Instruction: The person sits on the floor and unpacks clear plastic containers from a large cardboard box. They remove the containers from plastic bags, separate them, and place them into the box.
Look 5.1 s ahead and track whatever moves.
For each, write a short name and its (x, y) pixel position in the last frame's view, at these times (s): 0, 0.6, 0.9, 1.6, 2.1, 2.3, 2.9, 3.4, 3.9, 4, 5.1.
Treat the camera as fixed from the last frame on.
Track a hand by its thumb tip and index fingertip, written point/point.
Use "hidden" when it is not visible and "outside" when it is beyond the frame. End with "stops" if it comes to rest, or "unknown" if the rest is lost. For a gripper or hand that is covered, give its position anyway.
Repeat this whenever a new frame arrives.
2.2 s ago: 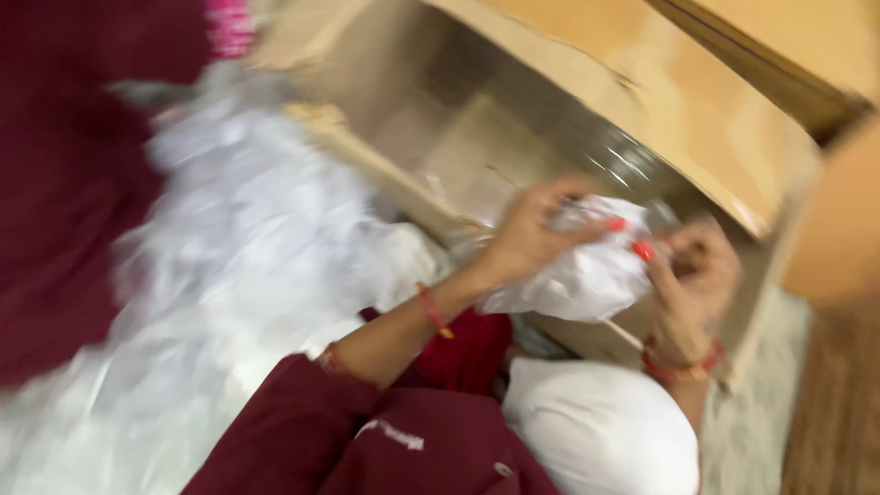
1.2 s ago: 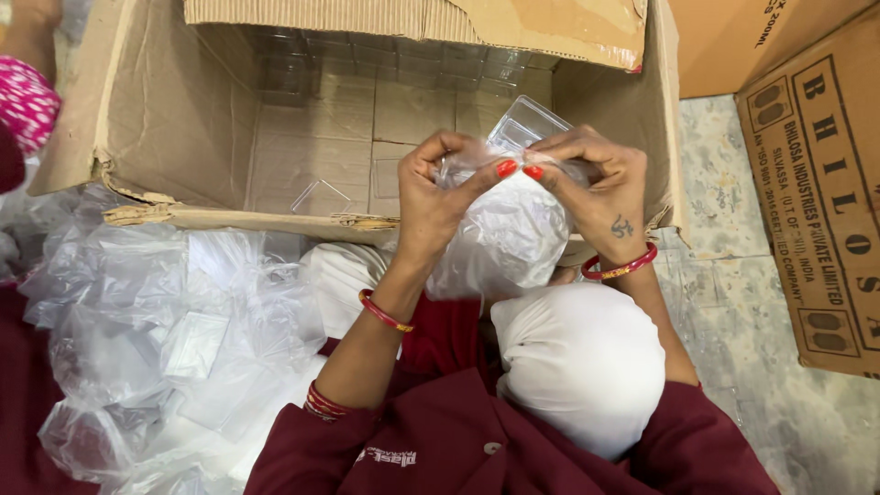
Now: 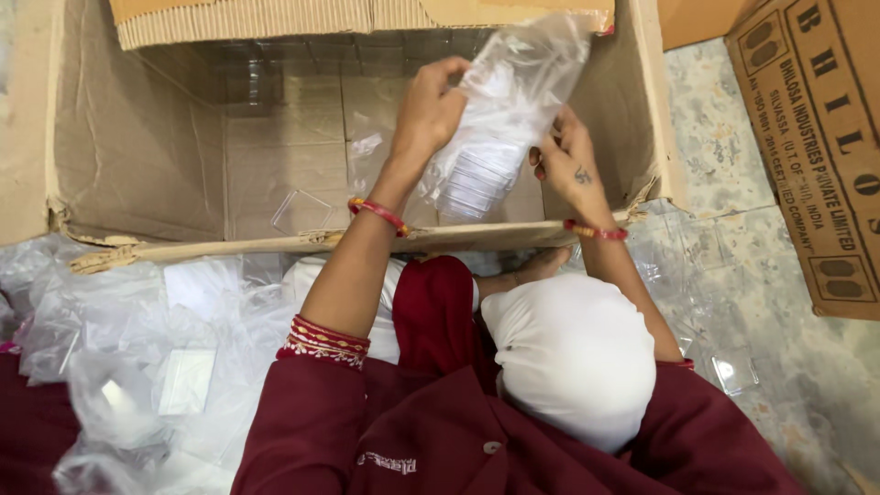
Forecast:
clear plastic bag: (506, 110) (497, 144) (494, 174) (358, 163) (466, 261) (475, 270) (460, 271) (369, 267) (440, 200) (506, 166) (534, 158)
clear plastic container: hidden hidden hidden (552, 137) (556, 128) (499, 150) (485, 160) (564, 98) hidden hidden hidden
left hand: (467, 84)/(476, 69) (467, 88)/(485, 82) (456, 110)/(483, 106) (383, 109)/(382, 62) (488, 187)/(413, 90) (522, 211)/(477, 107) (491, 198)/(471, 136) (389, 161)/(383, 150) (440, 76)/(443, 119) (437, 76)/(449, 89) (458, 111)/(473, 131)
right hand: (531, 129)/(528, 117) (559, 122)/(539, 104) (585, 130)/(573, 108) (596, 124)/(567, 64) (588, 107)/(530, 88) (558, 132)/(499, 105) (518, 189)/(502, 121) (548, 107)/(580, 21) (578, 135)/(519, 86) (608, 115)/(584, 56) (562, 116)/(580, 85)

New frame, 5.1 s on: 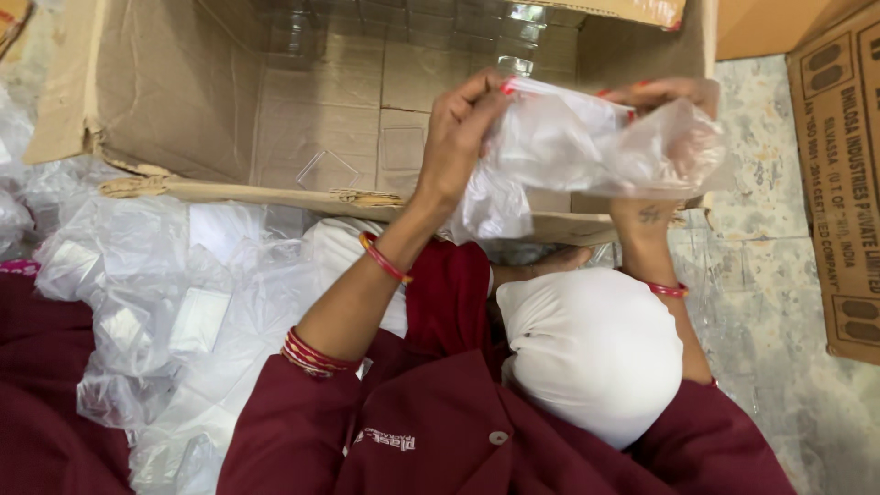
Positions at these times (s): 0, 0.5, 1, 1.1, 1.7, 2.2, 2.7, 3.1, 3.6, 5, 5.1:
clear plastic bag: (577, 148) (506, 181) (436, 182) (396, 212) hidden hidden hidden hidden hidden hidden hidden
clear plastic bag: hidden hidden hidden hidden hidden (431, 175) (459, 142) (451, 147) (468, 198) (522, 149) (532, 138)
left hand: (508, 88)/(519, 112) (414, 115)/(445, 76) (322, 138)/(369, 148) (266, 154)/(280, 111) (175, 158)/(96, 121) (446, 114)/(379, 28) (437, 130)/(443, 96) (426, 129)/(425, 95) (429, 105)/(432, 109) (489, 76)/(496, 108) (480, 69)/(490, 98)
right hand: (614, 109)/(639, 79) (563, 92)/(580, 79) (449, 116)/(437, 58) (420, 135)/(402, 77) (462, 118)/(446, 103) (454, 153)/(441, 138) (480, 119)/(491, 124) (469, 131)/(480, 119) (494, 118)/(490, 123) (556, 98)/(571, 94) (600, 70)/(589, 53)

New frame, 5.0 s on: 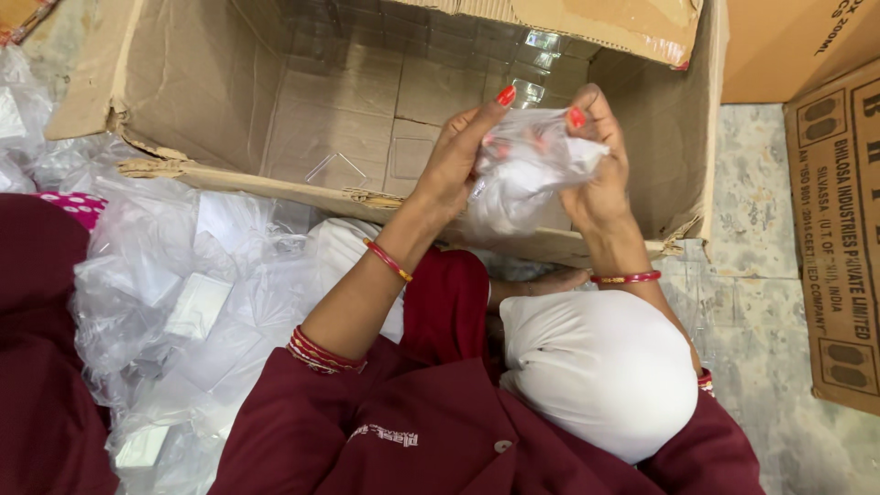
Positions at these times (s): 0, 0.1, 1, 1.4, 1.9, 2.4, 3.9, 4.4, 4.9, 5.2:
clear plastic bag: (525, 172) (535, 162) (538, 151) (509, 184) (15, 205) hidden hidden hidden hidden hidden
clear plastic container base: hidden hidden hidden hidden hidden hidden hidden hidden (467, 106) (481, 84)
clear plastic container lid: hidden hidden hidden hidden hidden hidden hidden hidden (483, 95) (499, 85)
left hand: (499, 100)/(503, 131) (490, 92)/(498, 121) (515, 104)/(519, 104) (481, 119)/(481, 147) (109, 222)/(110, 244) (368, 131)/(370, 91) (390, 165)/(407, 100) (333, 155)/(311, 107) (470, 97)/(482, 81) (478, 132)/(496, 51)
right hand: (561, 126)/(576, 124) (604, 104)/(596, 87) (591, 144)/(587, 119) (594, 116)/(583, 116) (558, 148)/(549, 143) (507, 196)/(499, 176) (549, 171)/(548, 146) (525, 172)/(523, 153) (476, 139)/(500, 47) (485, 142)/(507, 46)

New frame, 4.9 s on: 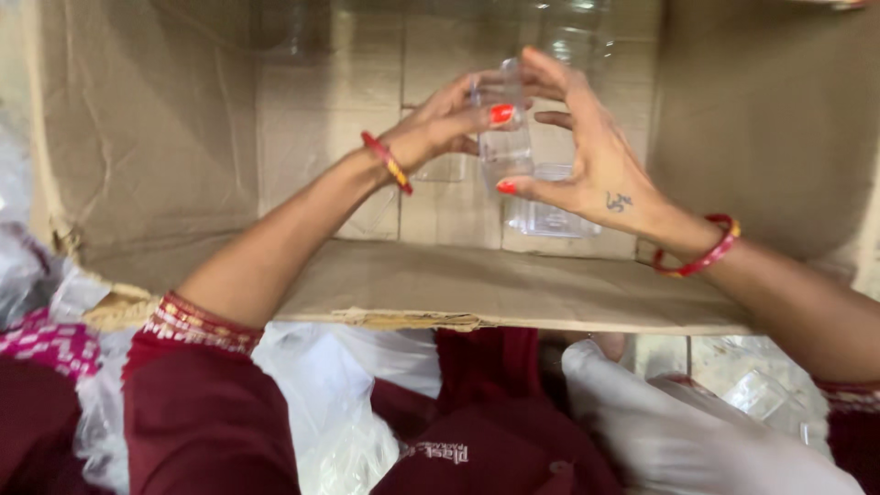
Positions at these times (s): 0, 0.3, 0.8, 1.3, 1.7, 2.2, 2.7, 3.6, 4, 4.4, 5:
clear plastic container base: (492, 121) (510, 114) (514, 117) (523, 139) (456, 97) (488, 101) (501, 116) (528, 140) (531, 136) (531, 143) (521, 142)
clear plastic container lid: (514, 127) (538, 115) (544, 123) (553, 136) (597, 137) (599, 126) (589, 131) (544, 134) (551, 133) (544, 139) (533, 140)
left hand: (496, 117)/(510, 74) (512, 190)/(530, 55) (531, 188)/(541, 61) (526, 179)/(525, 68) (423, 70)/(506, 97) (458, 57)/(514, 74) (488, 91)/(514, 71) (524, 129)/(514, 106) (520, 128)/(515, 100) (557, 156)/(490, 34) (526, 125)/(504, 51)
right hand: (509, 188)/(536, 51) (522, 197)/(547, 53) (531, 228)/(564, 58) (550, 225)/(557, 69) (623, 198)/(577, 63) (648, 146)/(588, 40) (612, 163)/(584, 46) (549, 182)/(552, 70) (554, 171)/(561, 72) (555, 161)/(557, 78) (547, 175)/(564, 78)

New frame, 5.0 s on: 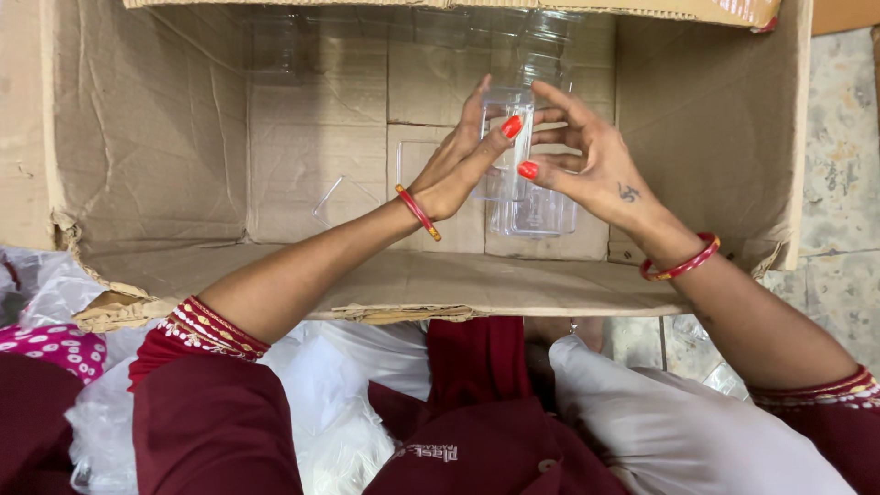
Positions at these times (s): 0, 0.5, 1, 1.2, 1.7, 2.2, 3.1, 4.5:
clear plastic container base: (503, 144) (476, 111) (491, 137) (485, 121) (492, 132) (504, 144) hidden hidden
clear plastic container lid: (514, 143) (573, 111) (544, 134) (566, 119) (540, 137) (517, 144) hidden hidden
left hand: (508, 126)/(485, 68) (449, 74)/(492, 67) (477, 104)/(499, 86) (468, 90)/(489, 68) (479, 98)/(492, 75) (503, 118)/(477, 82) (430, 149)/(417, 65) (329, 132)/(309, 118)
right hand: (528, 172)/(538, 89) (603, 124)/(555, 59) (561, 153)/(540, 77) (589, 135)/(556, 61) (559, 156)/(538, 78) (532, 171)/(527, 90) (851, 305)/outside (800, 262)/(861, 219)

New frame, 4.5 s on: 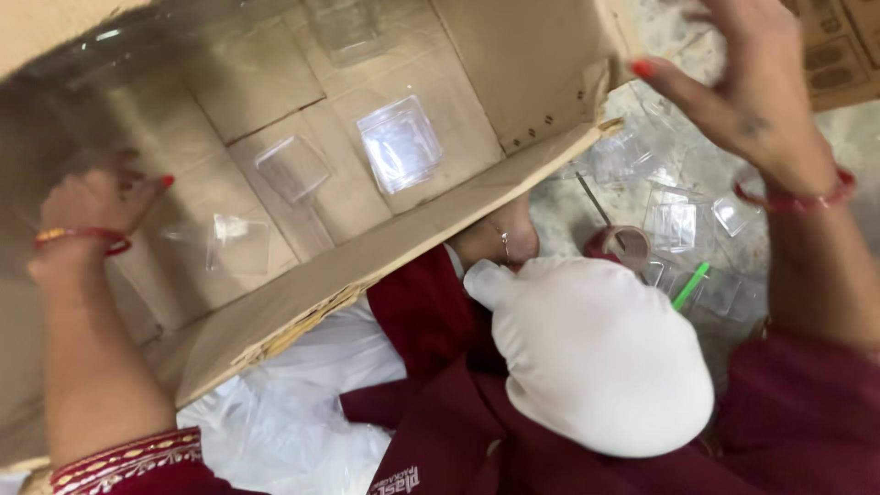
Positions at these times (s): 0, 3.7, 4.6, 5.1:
plastic bag full of lids: hidden (352, 445) (347, 452) outside
left hand: (171, 182)/(146, 179) (376, 435)/(369, 438) (388, 443)/(368, 450) outside

